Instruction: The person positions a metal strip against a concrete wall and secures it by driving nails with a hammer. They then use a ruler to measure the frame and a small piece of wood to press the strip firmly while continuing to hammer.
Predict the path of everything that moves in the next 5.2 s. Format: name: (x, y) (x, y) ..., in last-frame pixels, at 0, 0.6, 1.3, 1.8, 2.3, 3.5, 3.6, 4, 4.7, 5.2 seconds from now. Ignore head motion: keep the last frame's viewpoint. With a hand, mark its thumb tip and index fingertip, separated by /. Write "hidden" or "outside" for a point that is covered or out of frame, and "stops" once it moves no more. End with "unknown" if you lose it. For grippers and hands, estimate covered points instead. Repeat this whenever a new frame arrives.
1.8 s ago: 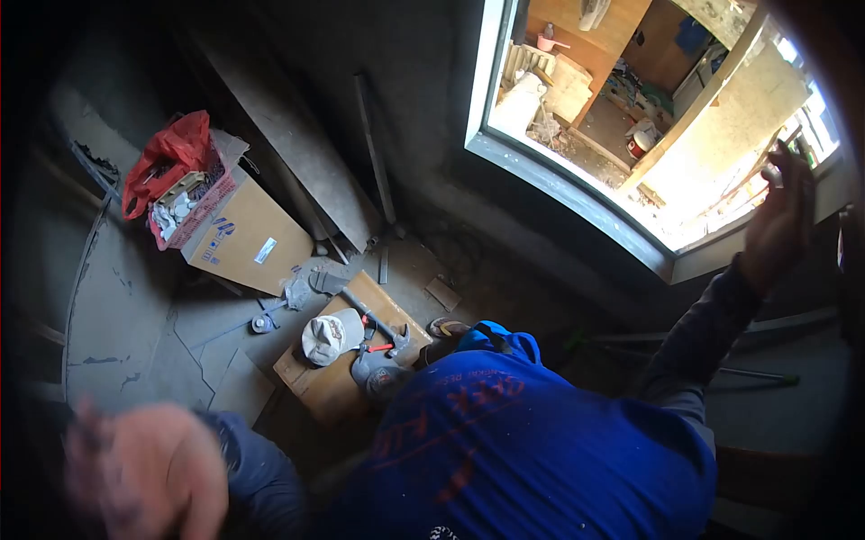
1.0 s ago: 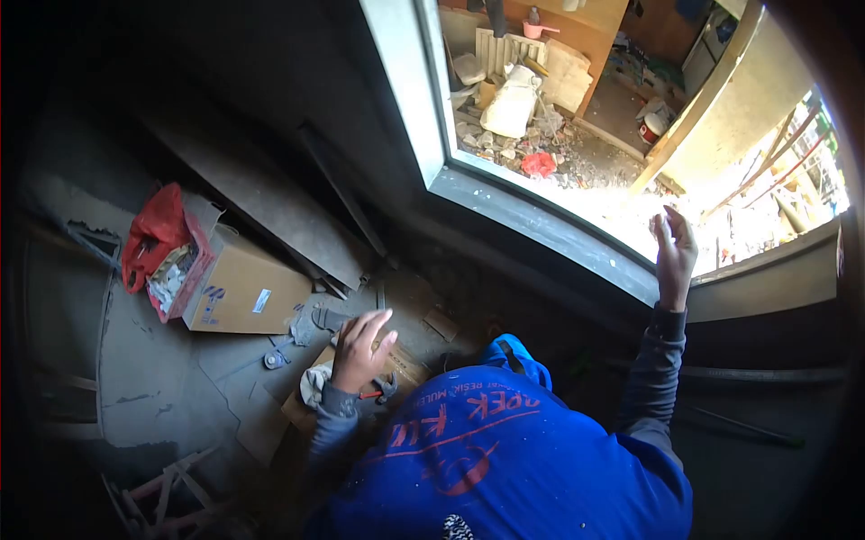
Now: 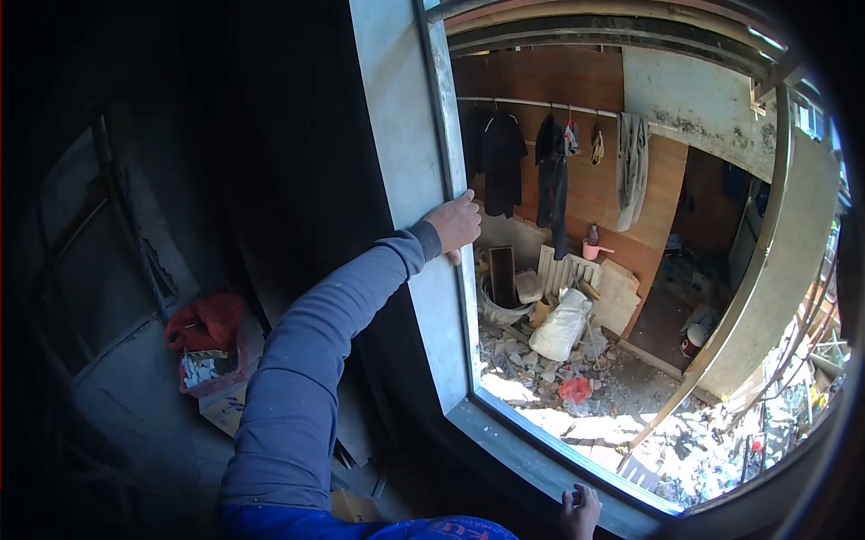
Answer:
left hand: (457, 258)/(462, 229) (455, 258)/(475, 228) (566, 432)/(576, 410) (681, 443)/(699, 412) unknown
right hand: (567, 492)/(577, 486) (570, 449)/(580, 437) (743, 473)/(747, 468) unknown

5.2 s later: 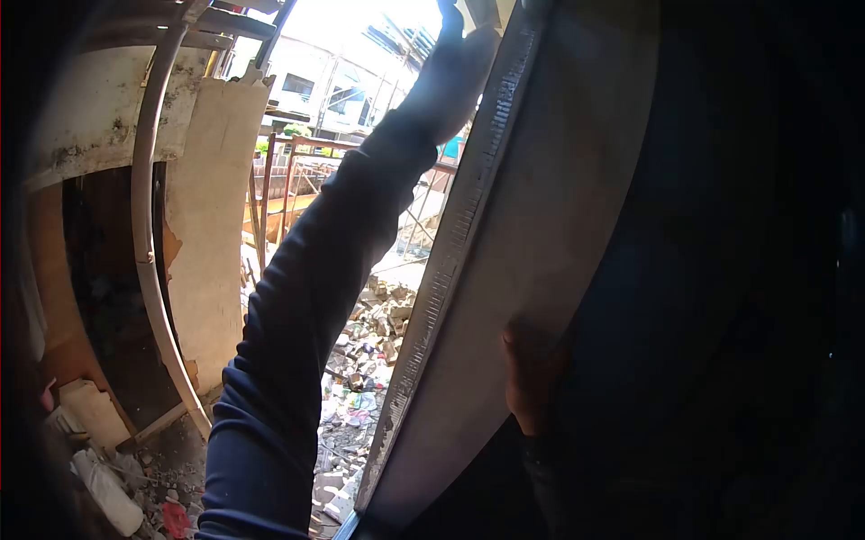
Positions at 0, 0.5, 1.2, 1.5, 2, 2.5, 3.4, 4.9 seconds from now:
left hand: (453, 13)/(504, 30) outside outside/(528, 1) (514, 24)/(527, 36) (461, 346)/(435, 281) (460, 345)/(423, 285) (459, 344)/(428, 288) (415, 451)/(389, 404)
right hand: (506, 330)/(561, 303) (502, 332)/(554, 301) (499, 338)/(559, 300) (498, 338)/(558, 298) (521, 295)/(570, 256) (415, 147)/(444, 144) (445, 99)/(468, 99) (468, 124)/(511, 49)

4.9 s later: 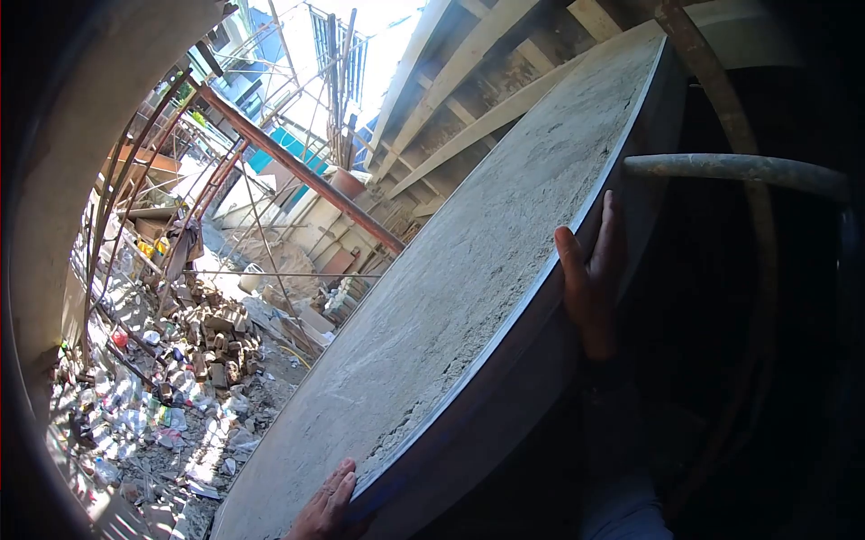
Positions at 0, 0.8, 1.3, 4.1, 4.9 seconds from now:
left hand: (368, 519)/(351, 476) outside/(274, 531) outside/(271, 534) (525, 238)/(499, 201) (470, 315)/(451, 265)
right hand: (558, 230)/(609, 195) (555, 236)/(617, 195) (563, 233)/(625, 197) outside outside

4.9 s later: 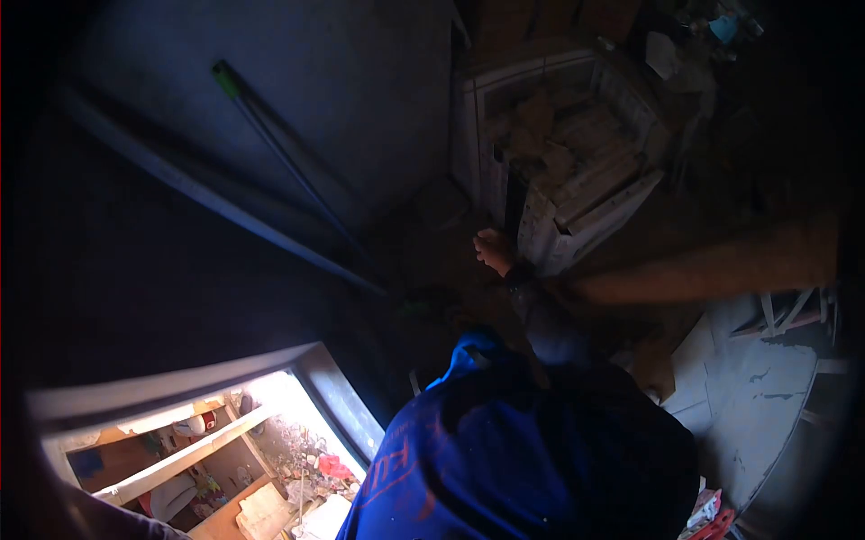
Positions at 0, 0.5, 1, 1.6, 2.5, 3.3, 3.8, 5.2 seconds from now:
right hand: (473, 238)/(474, 240) (491, 256)/(494, 256) (433, 271)/(435, 268) (400, 385)/(397, 379) (411, 530)/(396, 531) outside outside outside

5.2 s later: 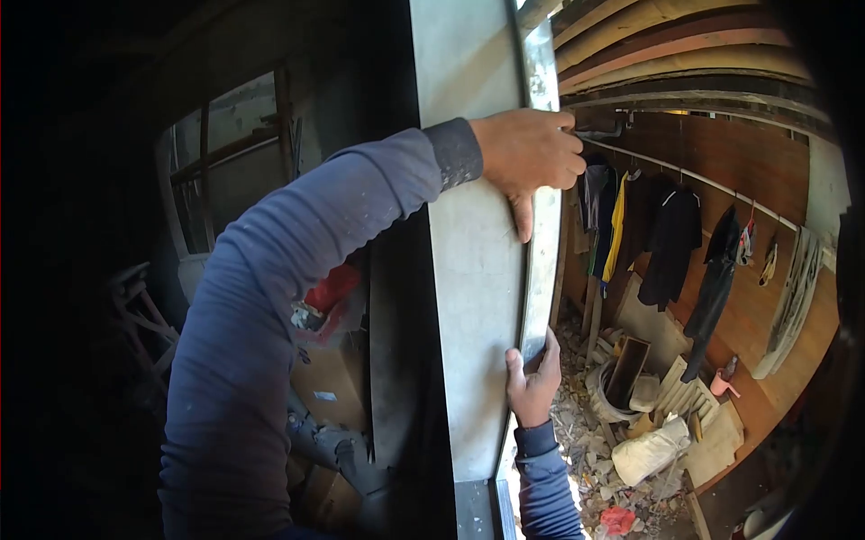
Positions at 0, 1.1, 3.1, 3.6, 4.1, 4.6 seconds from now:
claw hammer with dark handle: hidden hidden (345, 508) (402, 459) (486, 129) (482, 47)
left hand: (519, 232)/(541, 173) (291, 520)/(289, 502) (309, 513)/(310, 513) (382, 459)/(386, 457) (560, 220)/(582, 167) (572, 160)/(573, 131)
right hand: (510, 352)/(545, 328) (515, 337)/(550, 340) (562, 362)/(592, 348) (416, 507)/(434, 480) (509, 266)/(526, 244) (494, 92)/(519, 73)

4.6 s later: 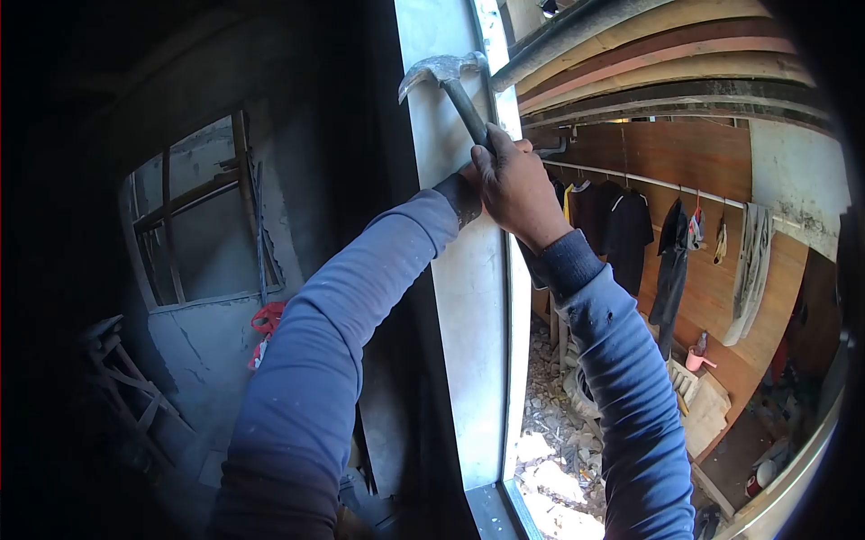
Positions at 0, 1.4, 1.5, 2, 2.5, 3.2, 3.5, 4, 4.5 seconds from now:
claw hammer with dark handle: (468, 115) (458, 95) (452, 107) (468, 123) (478, 122) (465, 124) (453, 126) (476, 115) (556, 291)
left hand: (533, 194)/(532, 169) (543, 187)/(540, 168) (541, 187)/(539, 169) (534, 191)/(531, 175) (536, 190)/(532, 175) (536, 188)/(531, 176) (534, 188)/(530, 178) (538, 193)/(534, 185) (544, 228)/(528, 217)
right hand: (479, 152)/(494, 133) (462, 124)/(474, 122) (465, 137)/(476, 128) (475, 156)/(486, 149) (483, 156)/(491, 146) (485, 151)/(493, 136) (475, 158)/(484, 141) (487, 151)/(495, 143) (546, 351)/(556, 337)

